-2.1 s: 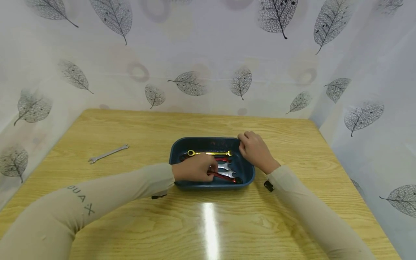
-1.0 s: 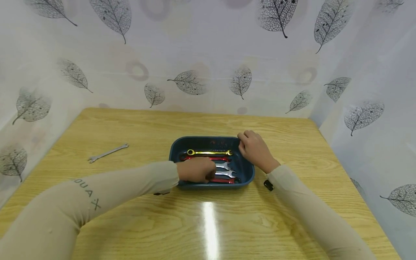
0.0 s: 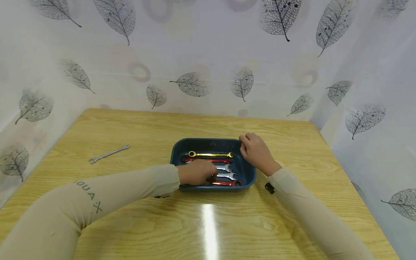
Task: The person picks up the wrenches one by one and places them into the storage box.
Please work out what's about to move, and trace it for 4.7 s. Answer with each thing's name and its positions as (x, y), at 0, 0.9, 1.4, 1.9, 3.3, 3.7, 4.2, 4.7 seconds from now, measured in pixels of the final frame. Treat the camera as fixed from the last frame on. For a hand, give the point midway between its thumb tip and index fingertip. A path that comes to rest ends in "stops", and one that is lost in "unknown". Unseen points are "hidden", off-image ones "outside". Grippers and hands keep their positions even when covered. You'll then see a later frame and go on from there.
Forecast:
left hand: (211, 183) (211, 183) (214, 171) (205, 151) (131, 128) (118, 134) (112, 145) (113, 149)

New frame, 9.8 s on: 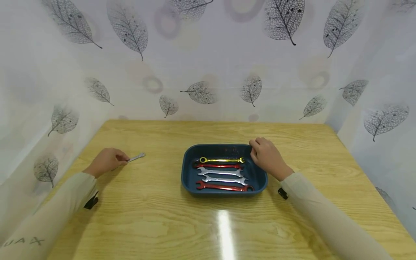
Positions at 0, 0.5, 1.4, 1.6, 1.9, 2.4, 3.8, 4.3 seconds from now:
small silver wrench: (128, 161) (128, 161) (126, 160) (126, 159) (127, 156) (131, 149) (176, 151) (194, 154)
left hand: (126, 163) (126, 163) (125, 163) (125, 161) (125, 159) (129, 152) (172, 154) (190, 157)

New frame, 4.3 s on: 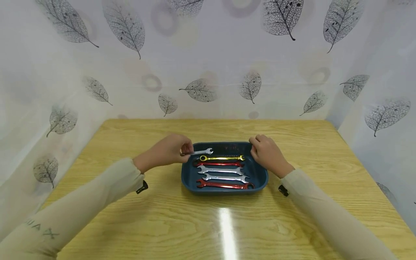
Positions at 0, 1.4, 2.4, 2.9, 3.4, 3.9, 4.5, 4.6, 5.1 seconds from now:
small silver wrench: (194, 153) (222, 163) (228, 164) (226, 168) (225, 169) (225, 169) (226, 169) stops
left hand: (189, 156) (219, 165) (226, 166) (224, 169) (221, 168) (222, 169) (224, 171) (224, 172) (226, 175)

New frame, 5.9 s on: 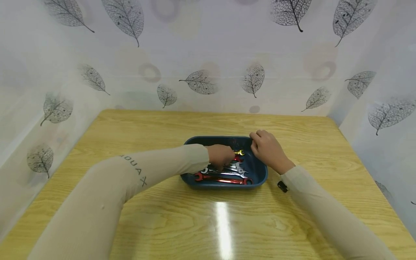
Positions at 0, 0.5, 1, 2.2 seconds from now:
left hand: (223, 167) (223, 167) (224, 167) (227, 149)

